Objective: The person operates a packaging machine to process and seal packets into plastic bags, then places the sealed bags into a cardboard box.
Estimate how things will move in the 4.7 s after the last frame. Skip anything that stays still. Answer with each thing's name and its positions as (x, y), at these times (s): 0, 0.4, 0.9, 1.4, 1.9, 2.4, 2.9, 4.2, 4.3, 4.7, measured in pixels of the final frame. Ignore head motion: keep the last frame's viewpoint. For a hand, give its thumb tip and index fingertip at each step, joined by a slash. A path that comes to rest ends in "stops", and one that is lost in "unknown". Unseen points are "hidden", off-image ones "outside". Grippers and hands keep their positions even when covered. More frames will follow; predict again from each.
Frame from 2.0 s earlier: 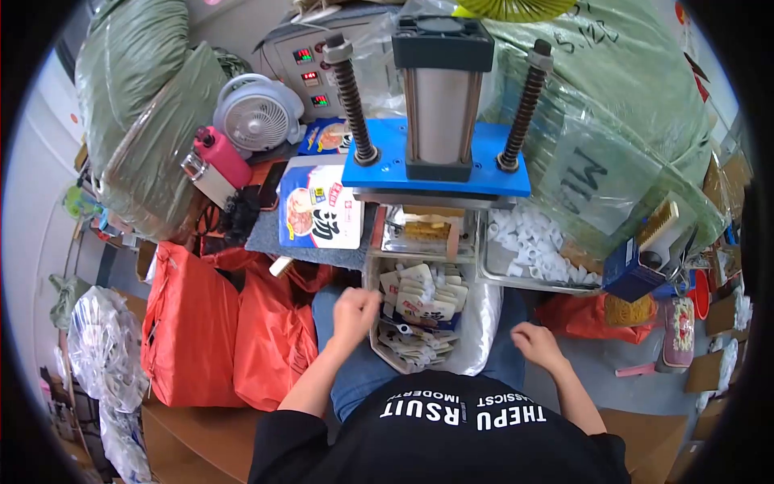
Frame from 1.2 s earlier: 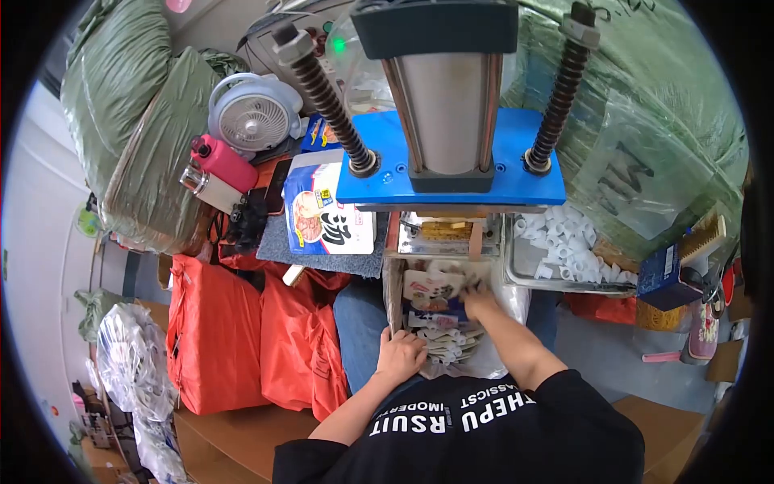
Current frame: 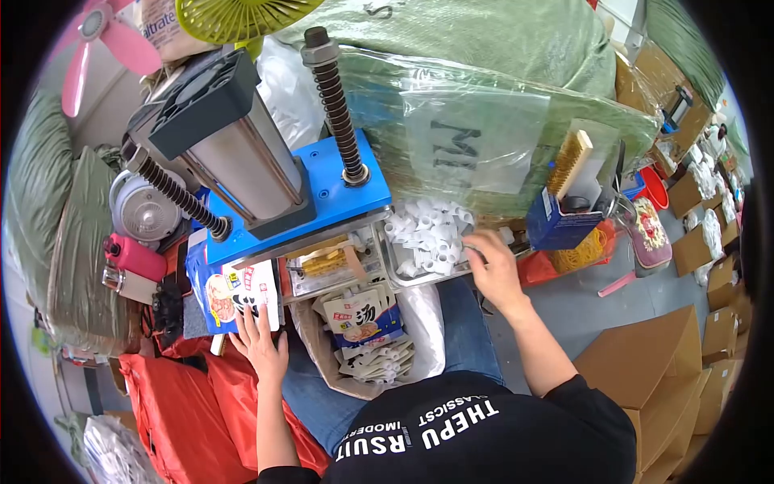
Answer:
blue and white soup pouch: (235, 292) (250, 303) (286, 312) (368, 347) (348, 302) (345, 300) hidden hidden hidden hidden
blue and white soup pouch: hidden (207, 278) (207, 278) (207, 278) (207, 278) (248, 300) (313, 348) (295, 299) (295, 299) hidden
blue and white soup pouch: hidden hidden hidden hidden hidden (199, 277) (199, 277) (266, 319) (286, 331) (330, 341)
white plastic spout: hidden hidden (415, 286) (360, 300) hidden hidden hidden hidden hidden hidden
white plastic spout: hidden hidden hidden hidden hidden (440, 232) (355, 311) hidden hidden hidden
left hand: (282, 337)/(259, 307) (254, 334)/(250, 315) (290, 335)/(284, 327) (348, 343)/(348, 341) (320, 282)/(323, 283) (263, 335)/(257, 320) (333, 353)/(330, 345) (295, 340)/(288, 334) (323, 349)/(317, 343) (346, 328)/(348, 326)
right hand: (470, 256)/(468, 240) (431, 238)/(433, 222) (421, 276)/(411, 263) (371, 307)/(362, 299) (441, 245)/(436, 235) (445, 241)/(441, 230) (361, 313)/(348, 306) (379, 295)/(372, 289) (365, 313)/(356, 305) (380, 292)/(374, 286)

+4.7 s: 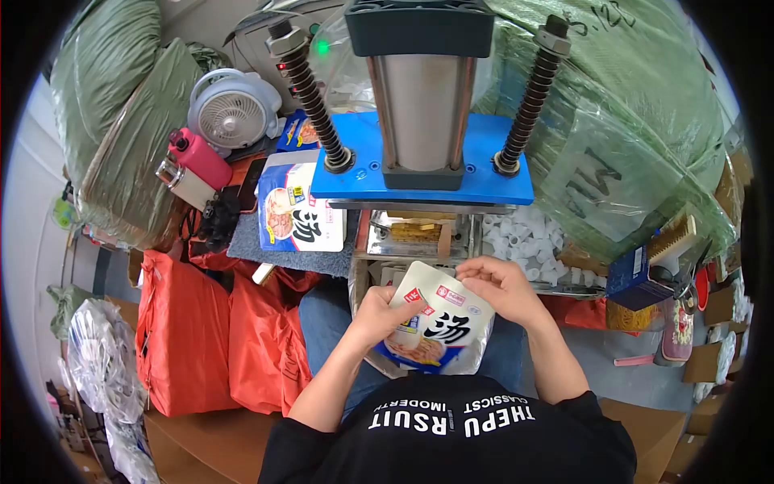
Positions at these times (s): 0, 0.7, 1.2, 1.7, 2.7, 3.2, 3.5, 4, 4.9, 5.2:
blue and white soup pouch: (435, 322) (343, 345) (345, 343) (223, 204) (419, 329) (420, 277) (421, 276) (418, 275) hidden hidden
blue and white soup pouch: (302, 211) (302, 211) (302, 211) (302, 211) (302, 211) (302, 211) (302, 211) (319, 247) (423, 298) (424, 277)
white plastic spout: hidden hidden hidden hidden hidden hidden hidden (535, 258) (429, 233) hidden
left hand: (419, 305)/(419, 304) (326, 342)/(327, 336) (326, 339)/(327, 333) (203, 228)/(207, 221) (399, 330)/(399, 322) (401, 262)/(403, 259) (401, 263)/(403, 260) (324, 285)/(319, 265) (406, 283)/(407, 281) (402, 257)/(404, 254)
right hand: (470, 283)/(464, 275) (435, 316)/(437, 312) (426, 332)/(433, 333) (453, 336)/(449, 319) (459, 308)/(450, 298) (507, 289)/(503, 281) (507, 274)/(511, 266) (532, 263)/(532, 254) (497, 269)/(494, 254) (504, 264)/(498, 253)

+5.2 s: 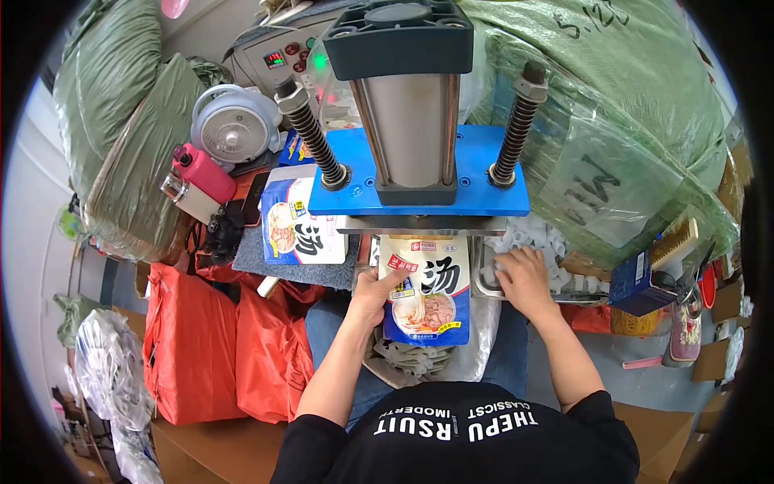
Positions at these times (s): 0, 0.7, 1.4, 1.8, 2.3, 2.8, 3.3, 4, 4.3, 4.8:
blue and white soup pouch: (304, 224) (346, 288) (414, 292) (421, 275) (421, 275) hidden hidden hidden hidden hidden
blue and white soup pouch: hidden (302, 225) (302, 225) (303, 234) (393, 302) (422, 291) (420, 287) (420, 287) hidden hidden
blue and white soup pouch: hidden hidden hidden hidden (303, 224) (303, 224) (303, 225) (402, 300) (430, 339) (421, 289)
white plastic spout: hidden hidden hidden (505, 248) (451, 303) (421, 234) hidden hidden hidden hidden
white plastic spout: hidden hidden hidden hidden hidden hidden hidden (474, 295) (452, 293) hidden
left hand: (403, 269)/(406, 266) (344, 303)/(341, 291) (409, 260)/(410, 258) (326, 271)/(314, 251) (386, 321)/(382, 315) (410, 271)/(410, 267) (321, 270)/(308, 247) (388, 315)/(380, 311) (413, 332)/(413, 334) (396, 272)/(396, 272)
right hand: (506, 274)/(499, 262) (480, 285)/(474, 274) (493, 274)/(492, 256) (508, 257)/(508, 242) (458, 308)/(448, 294) (503, 284)/(499, 264) (501, 276)/(501, 262) (478, 300)/(471, 285) (456, 307)/(452, 290) (509, 273)/(511, 257)

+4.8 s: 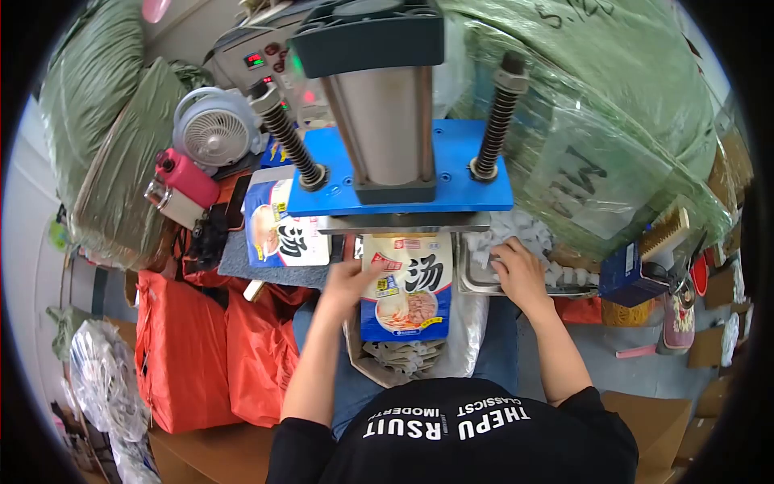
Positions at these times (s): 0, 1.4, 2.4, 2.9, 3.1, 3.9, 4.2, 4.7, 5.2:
blue and white soup pouch: (287, 225) (419, 336) (400, 285) (400, 285) (400, 285) hidden hidden hidden hidden
blue and white soup pouch: hidden (285, 226) (285, 226) (327, 276) (397, 322) (405, 286) (405, 286) hidden hidden
blue and white soup pouch: hidden hidden hidden (286, 226) (286, 226) (286, 226) (311, 265) (420, 342) (408, 287)
white plastic spout: hidden hidden hidden (457, 284) (432, 303) hidden hidden hidden hidden
white plastic spout: hidden hidden hidden hidden hidden hidden (482, 258) (434, 299) hidden
left hand: (381, 271)/(380, 271) (409, 339)/(407, 328) (329, 256)/(314, 239) (329, 297)/(323, 288) (387, 332)/(386, 324) (316, 249)/(304, 233) (309, 291)/(304, 278) (401, 343)/(399, 341) (394, 267)/(394, 263)
right hand: (496, 268)/(497, 252) (461, 310)/(451, 297) (488, 250)/(484, 237) (463, 279)/(459, 272) (436, 308)/(428, 296) (485, 270)/(483, 255) (485, 265)/(483, 254) (427, 314)/(422, 299) (484, 256)/(485, 235)

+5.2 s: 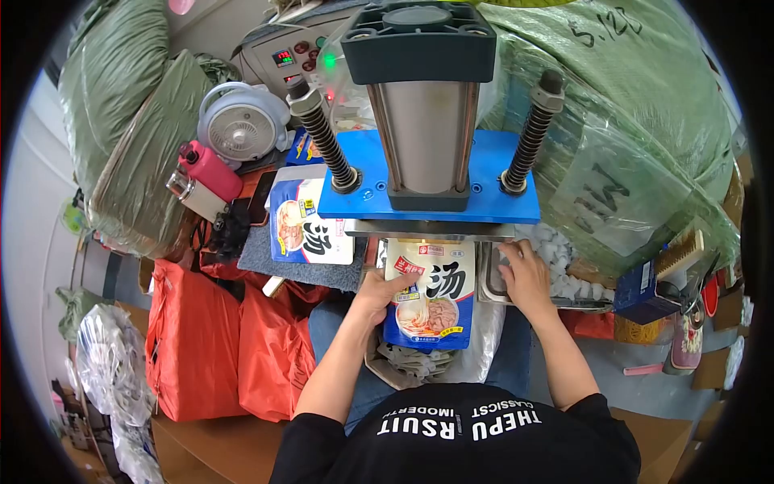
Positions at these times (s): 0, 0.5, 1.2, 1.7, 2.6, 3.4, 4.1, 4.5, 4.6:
blue and white soup pouch: (312, 223) (329, 257) (433, 341) (427, 292) hidden hidden hidden hidden hidden
blue and white soup pouch: hidden (306, 219) (306, 219) (306, 219) (433, 349) (426, 294) hidden hidden hidden
blue and white soup pouch: hidden hidden hidden hidden (309, 228) (326, 247) (427, 347) (426, 293) (428, 294)
white plastic spout: hidden (509, 269) (453, 295) hidden hidden hidden hidden hidden hidden
left hand: (417, 272)/(417, 268) (323, 286)/(320, 275) (413, 336)/(414, 334) (387, 272)/(385, 266) (417, 349)/(416, 345) (335, 283)/(329, 263) (419, 338)/(418, 331) (417, 269)/(418, 265) (419, 265)/(419, 262)
right hand: (506, 266)/(508, 245) (513, 274)/(515, 263) (459, 307)/(454, 289) (501, 257)/(504, 246) (447, 318)/(442, 301) (501, 256)/(503, 248) (452, 312)/(441, 297) (505, 261)/(504, 243) (510, 258)/(508, 243)

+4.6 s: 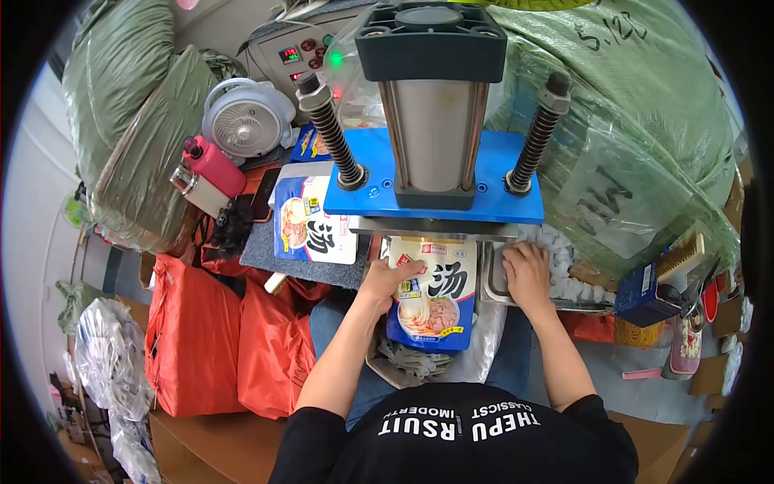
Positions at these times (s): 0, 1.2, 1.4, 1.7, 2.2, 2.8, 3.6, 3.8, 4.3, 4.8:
blue and white soup pouch: (431, 293) (435, 340) hidden hidden hidden hidden hidden hidden hidden hidden
blue and white soup pouch: (316, 221) (433, 317) (435, 344) (443, 326) (440, 332) (432, 291) (430, 296) (430, 296) (420, 295) (431, 323)
blue and white soup pouch: hidden (316, 223) (316, 223) (316, 223) (316, 223) (316, 223) (336, 263) (333, 245) (334, 256) (400, 292)
white plastic spout: hidden (467, 308) (463, 304) (482, 302) (469, 297) hidden hidden (432, 251) hidden hidden
left hand: (423, 264)/(422, 260) (400, 327)/(400, 316) (427, 343)/(426, 339) (430, 331)/(421, 323) (435, 333)/(432, 332) (422, 270)/(420, 266) (331, 293)/(325, 274) (321, 276)/(321, 266) (321, 285)/(322, 272) (379, 313)/(379, 305)
right hand: (513, 259)/(511, 243) (467, 313)/(465, 302) (456, 314)/(457, 301) (481, 314)/(479, 298) (462, 316)/(461, 301) (535, 438)/(522, 439) (505, 263)/(504, 246) (485, 308)/(471, 289) (433, 270)/(433, 252) (470, 327)/(468, 318)

